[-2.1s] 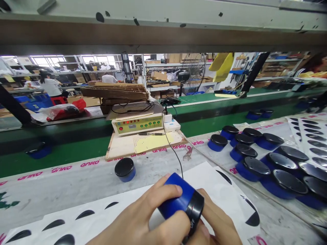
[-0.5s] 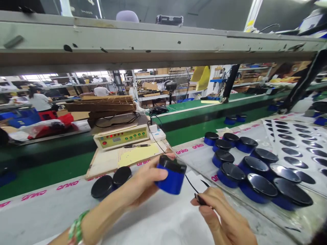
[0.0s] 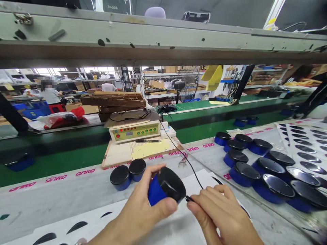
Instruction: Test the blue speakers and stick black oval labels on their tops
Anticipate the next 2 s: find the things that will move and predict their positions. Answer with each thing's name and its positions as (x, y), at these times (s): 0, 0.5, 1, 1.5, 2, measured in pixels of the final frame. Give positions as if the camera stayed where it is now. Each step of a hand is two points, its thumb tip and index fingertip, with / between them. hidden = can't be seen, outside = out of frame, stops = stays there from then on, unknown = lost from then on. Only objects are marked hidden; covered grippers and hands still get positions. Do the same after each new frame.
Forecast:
blue speaker with black top: (166, 189) (169, 196) (166, 196) (178, 207) (163, 163)
black test cable: (195, 174) (171, 163) (176, 166) (181, 166) (203, 177)
left hand: (175, 203)/(165, 169) (173, 217)/(189, 213) (173, 207)/(186, 220) (187, 232)/(184, 185) (170, 165)/(171, 154)
right hand: (193, 201)/(192, 213) (189, 205)/(178, 202) (189, 211)/(181, 212) (194, 216)/(189, 224) (208, 210)/(201, 206)

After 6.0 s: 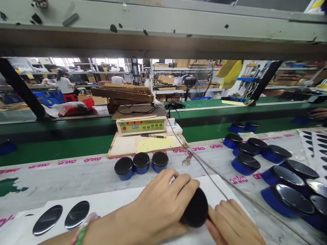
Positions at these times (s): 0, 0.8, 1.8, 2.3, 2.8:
blue speaker with black top: (191, 204) (172, 156) stops
blue speaker with black top: (246, 164) (255, 163) (176, 182) (189, 186) (189, 192)
black test cable: hidden (226, 187) (205, 171) (179, 154) (185, 160)
left hand: (186, 207)/(193, 180) (280, 172)/(264, 158) (195, 211)/(168, 164) (193, 207)/(211, 203) (191, 208)/(202, 216)

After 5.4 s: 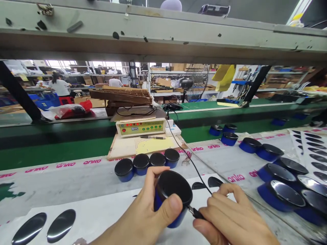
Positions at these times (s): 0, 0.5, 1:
blue speaker with black top: (172, 196) (180, 202) (185, 202)
left hand: (178, 191)/(169, 173) (193, 234)/(181, 175) (187, 227)/(197, 220)

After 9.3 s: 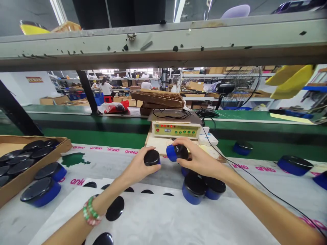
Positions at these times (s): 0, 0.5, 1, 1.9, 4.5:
blue speaker with black top: (177, 152) (169, 163) (163, 163) (153, 161) (139, 163)
blue speaker with black top: (152, 159) (146, 155) (155, 167) (131, 161) (125, 161)
left hand: (161, 165)/(157, 149) (156, 158)/(147, 143) (159, 177)/(150, 142) (136, 162)/(134, 152) outside/(132, 220)
right hand: (179, 159)/(171, 145) (171, 168)/(162, 163) (153, 166)/(145, 160) (148, 160)/(144, 155) unknown

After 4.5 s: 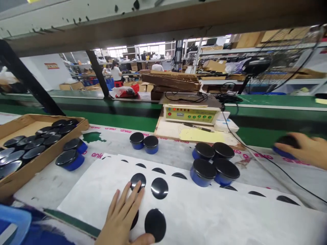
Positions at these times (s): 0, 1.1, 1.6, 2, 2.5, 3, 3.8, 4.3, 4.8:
blue speaker with black top: (151, 144) (151, 144) (154, 142) (184, 228) (185, 227) (183, 225) (182, 221) (138, 116) (137, 120)
black oval label: (155, 225) hidden hidden hidden (186, 222) (184, 222) (182, 219) (138, 114) (137, 117)
black oval label: (159, 188) (159, 188) (159, 188) (159, 188) (159, 188) (159, 188) (159, 188) (159, 188) (151, 182)
left hand: (149, 226)/(145, 190) (141, 202)/(155, 185) (159, 151)/(154, 136) outside/(178, 201) outside/(180, 199) (189, 241)/(179, 199) (184, 242)/(192, 206) (143, 117)/(140, 110) (144, 147)/(141, 132)

